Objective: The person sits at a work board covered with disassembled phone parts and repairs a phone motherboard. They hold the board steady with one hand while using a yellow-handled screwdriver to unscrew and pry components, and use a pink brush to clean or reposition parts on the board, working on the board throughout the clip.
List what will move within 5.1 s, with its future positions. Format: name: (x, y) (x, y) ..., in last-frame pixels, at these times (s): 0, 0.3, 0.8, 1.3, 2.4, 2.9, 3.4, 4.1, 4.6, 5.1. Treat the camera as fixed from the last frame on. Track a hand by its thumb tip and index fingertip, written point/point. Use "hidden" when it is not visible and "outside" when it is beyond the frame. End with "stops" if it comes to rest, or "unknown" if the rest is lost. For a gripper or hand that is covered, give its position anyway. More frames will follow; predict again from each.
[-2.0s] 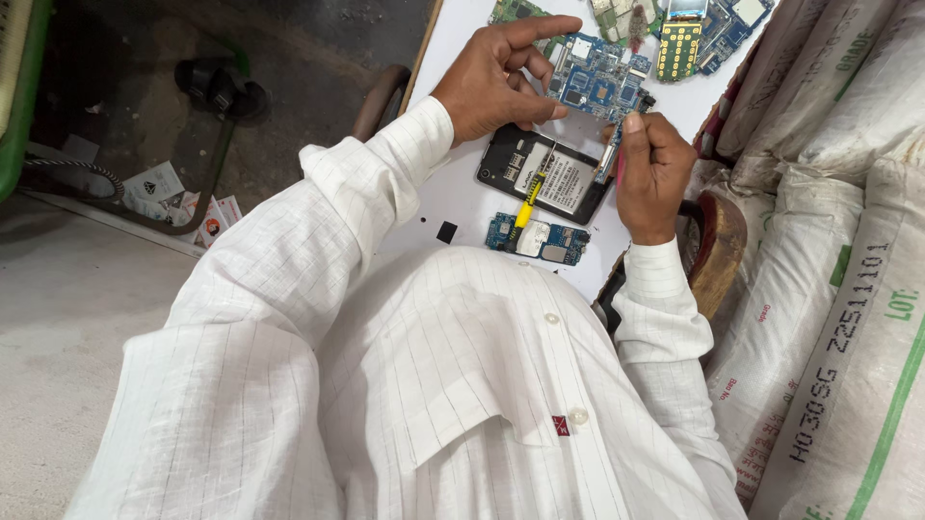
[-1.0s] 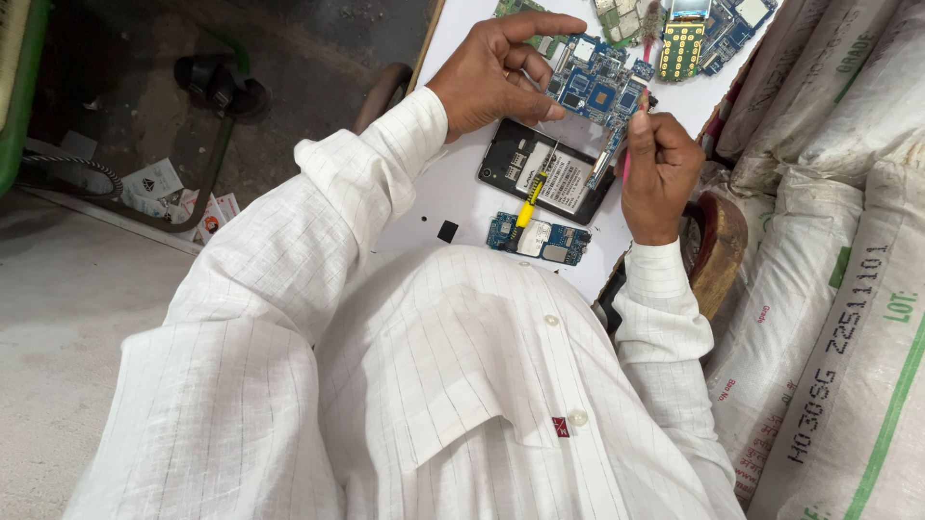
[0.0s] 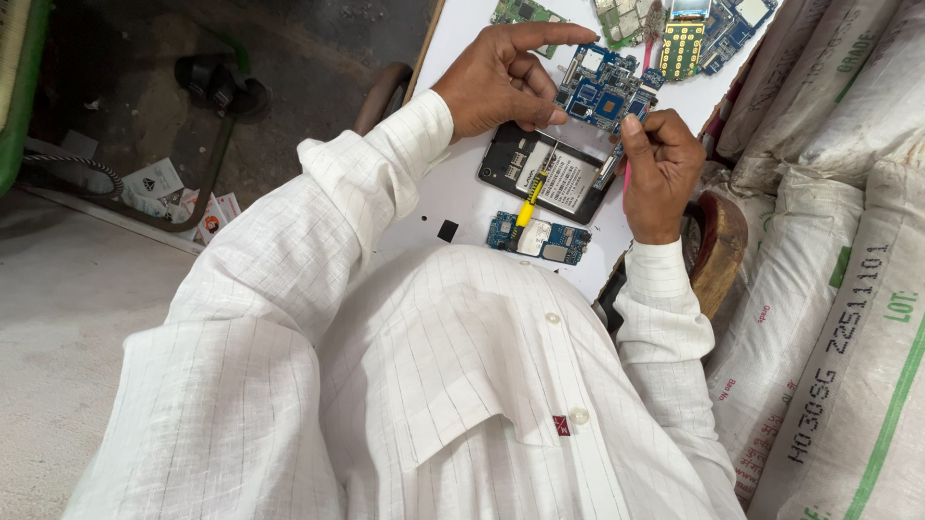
left hand: (573, 121)/(606, 28) (566, 120)/(601, 31) (563, 123)/(596, 36) (576, 116)/(605, 27) (567, 130)/(604, 32) (574, 118)/(602, 28) (575, 115)/(606, 22) (574, 68)/(599, 30) (575, 76)/(597, 33) (573, 64)/(580, 54)
right hand: (630, 111)/(626, 135) (638, 106)/(631, 136) (636, 106)/(630, 136) (629, 105)/(626, 133) (632, 101)/(624, 129) (632, 105)/(627, 133) (631, 111)/(627, 140) (650, 102)/(636, 144) (643, 109)/(629, 144) (635, 105)/(626, 147)

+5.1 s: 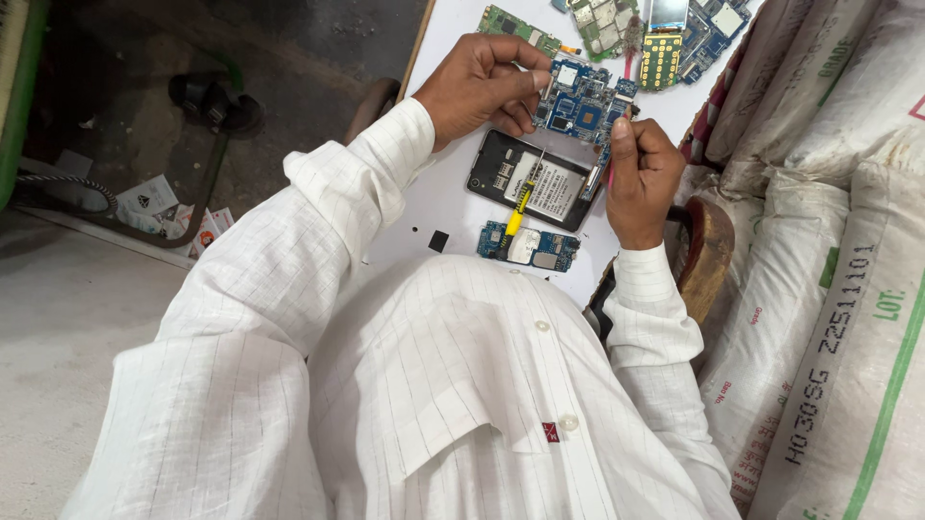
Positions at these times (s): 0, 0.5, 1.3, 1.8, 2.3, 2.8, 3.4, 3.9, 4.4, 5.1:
blue phone motherboard: (582, 101) (580, 111) (578, 115) (587, 108) (585, 107) (589, 104) (580, 82) (581, 80) (577, 96) (574, 96)
left hand: (559, 75)/(566, 64) (556, 76)/(554, 88) (553, 84)/(552, 91) (559, 79)/(561, 79) (559, 85)/(569, 58) (557, 151)/(583, 46) (558, 121)/(575, 14) (555, 121)/(567, 16) (551, 125)/(570, 31) (546, 135)/(555, 42)
right hand: (620, 114)/(613, 154) (619, 113)/(609, 146) (616, 115)/(609, 149) (625, 115)/(618, 152) (623, 118)/(614, 151) (631, 109)/(614, 139) (625, 109)/(614, 124) (616, 145)/(630, 119) (563, 202)/(550, 189) (536, 212)/(526, 200)

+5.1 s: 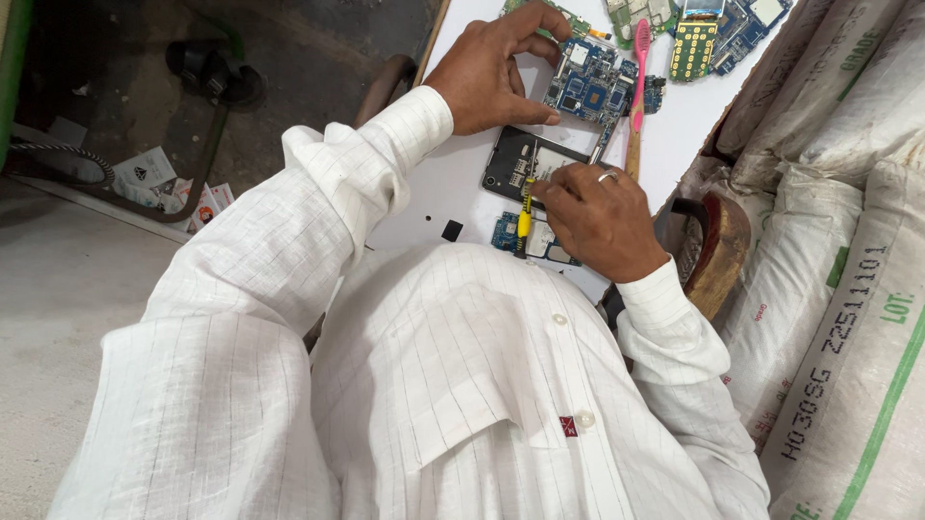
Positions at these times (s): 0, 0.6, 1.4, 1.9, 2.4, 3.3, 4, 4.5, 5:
blue phone motherboard: (593, 82) (586, 80) (592, 92) (590, 92) (589, 94) (583, 74) (586, 69) (595, 39) (595, 30)
pink toothbrush: (637, 107) (637, 107) (637, 107) (637, 107) (637, 107) (637, 107) (637, 107) (637, 107) (662, 87)
yellow-handled screwdriver: (526, 211) (533, 212) (680, 159) (619, 139) (612, 139) (652, 133) (670, 124) (747, 131) (676, 138)
left hand: (561, 122)/(575, 25) (561, 114)/(582, 5) (567, 131)/(591, 29) (562, 133)/(588, 32) (562, 133)/(583, 37) (566, 120)/(560, 20) (573, 110)/(569, 5) (582, 81)/outside (585, 71)/outside
right hand: (546, 202)/(536, 189) (536, 211)/(532, 204) (655, 141)/(669, 138) (588, 117)/(600, 97) (583, 119)/(590, 106) (630, 99)/(643, 89) (652, 83)/(659, 72) (741, 89)/(751, 72) (661, 106)/(675, 91)

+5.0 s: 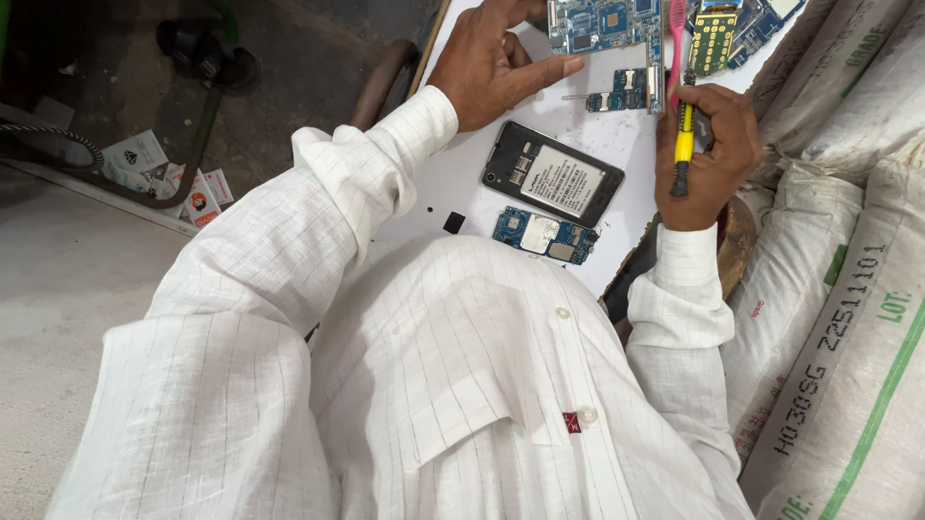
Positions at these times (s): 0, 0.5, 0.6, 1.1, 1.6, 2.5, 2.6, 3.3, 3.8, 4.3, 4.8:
blue phone motherboard: (604, 20) (601, 47) (603, 62) (606, 66) (606, 63) (605, 56) stops
yellow-handled screwdriver: (685, 133) (702, 116) (684, 158) (639, 116) (637, 118) (716, 119) (698, 126) (668, 122) (678, 118) (681, 104) (676, 102)
left hand: (593, 62)/outside (583, 92)/outside (578, 102)/outside (582, 113)/outside (587, 113)/outside (589, 102)/outside (596, 98)/outside (580, 89)/outside stops
right hand: (668, 100)/(683, 85) (683, 66)/(702, 54) (664, 114)/(676, 101) (617, 94)/(623, 74) (617, 95)/(612, 81) (706, 79)/(713, 60) (688, 90)/(694, 66) (637, 97)/(650, 88) (652, 89)/(667, 79) (591, 127)/(678, 53) (585, 155)/(667, 55)

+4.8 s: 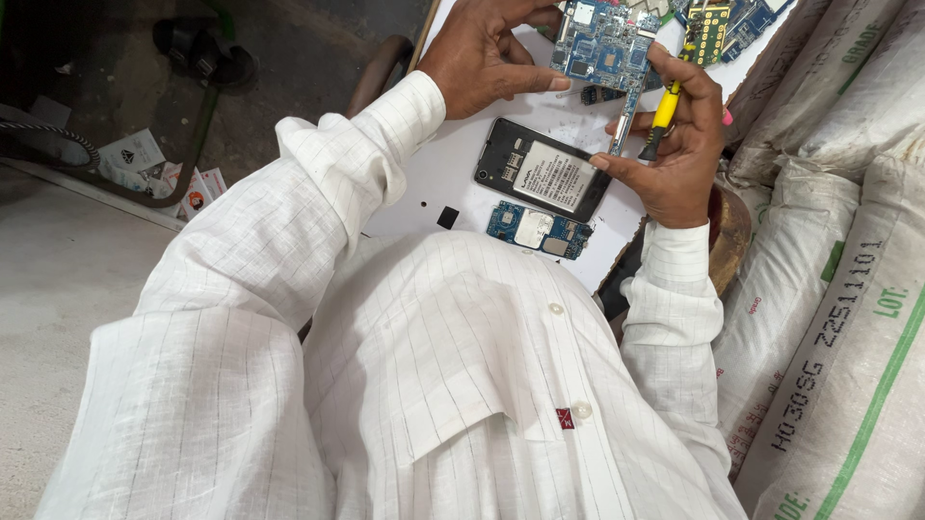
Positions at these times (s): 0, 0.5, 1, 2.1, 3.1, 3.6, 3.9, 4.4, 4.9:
yellow-handled screwdriver: (671, 97) (673, 97) (674, 96) (725, 87) (612, 117) (626, 126) (627, 128) (642, 122) (672, 119)
left hand: (581, 88)/outside (576, 88)/outside (583, 85)/outside (576, 89)/outside (573, 106)/(590, 8) (574, 103)/outside (573, 100)/outside (572, 101)/outside (575, 91)/outside
right hand: (580, 151)/(661, 50) (575, 154)/(662, 51) (585, 155)/(664, 56) (622, 141)/(751, 33) (596, 110)/(601, 84) (612, 112)/(611, 89) (610, 110)/(608, 89) (629, 99)/(628, 79) (661, 92)/(663, 68)

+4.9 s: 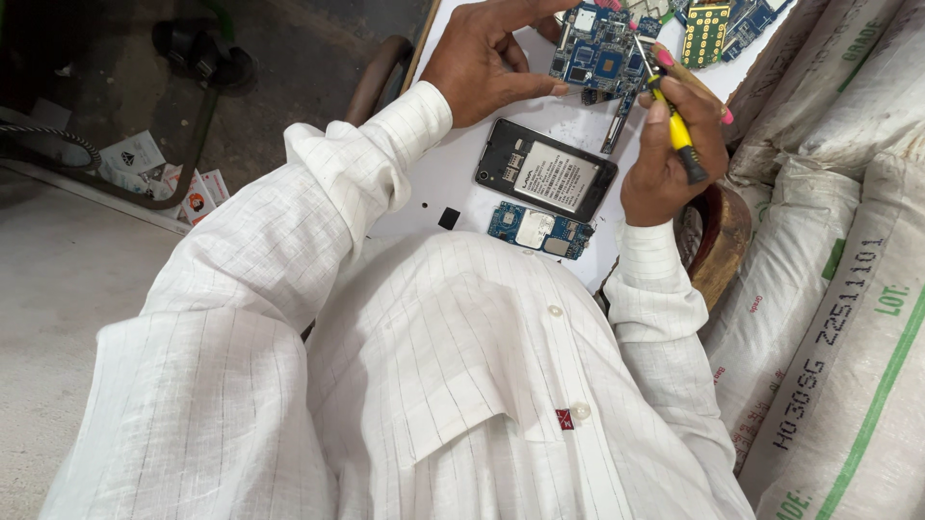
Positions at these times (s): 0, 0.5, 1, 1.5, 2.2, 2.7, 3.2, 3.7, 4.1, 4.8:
blue phone motherboard: (603, 51) (604, 29) (600, 19) (608, 32) (607, 38) (606, 54) (601, 57) (575, 69) (568, 61) (563, 58)
yellow-handled screwdriver: (672, 118) (691, 131) (700, 140) (708, 119) (686, 121) (611, 116) (631, 133) (646, 127) (646, 139) (623, 166)
left hand: (575, 91)/outside (578, 69)/(564, 16) (577, 58)/(561, 5) (581, 72)/(573, 6) (583, 78)/outside (574, 99)/outside (556, 106)/(573, 2) (532, 112)/(550, 12) (525, 104)/(537, 9) (526, 105)/(534, 5)
right hand: (661, 92)/(664, 67) (688, 101)/(685, 82) (690, 112)/(691, 98) (702, 95)/(709, 71) (673, 101)/(679, 68) (594, 117)/(605, 85) (621, 128)/(620, 104) (634, 121)/(634, 101) (623, 133)/(632, 116) (597, 166)/(609, 148)

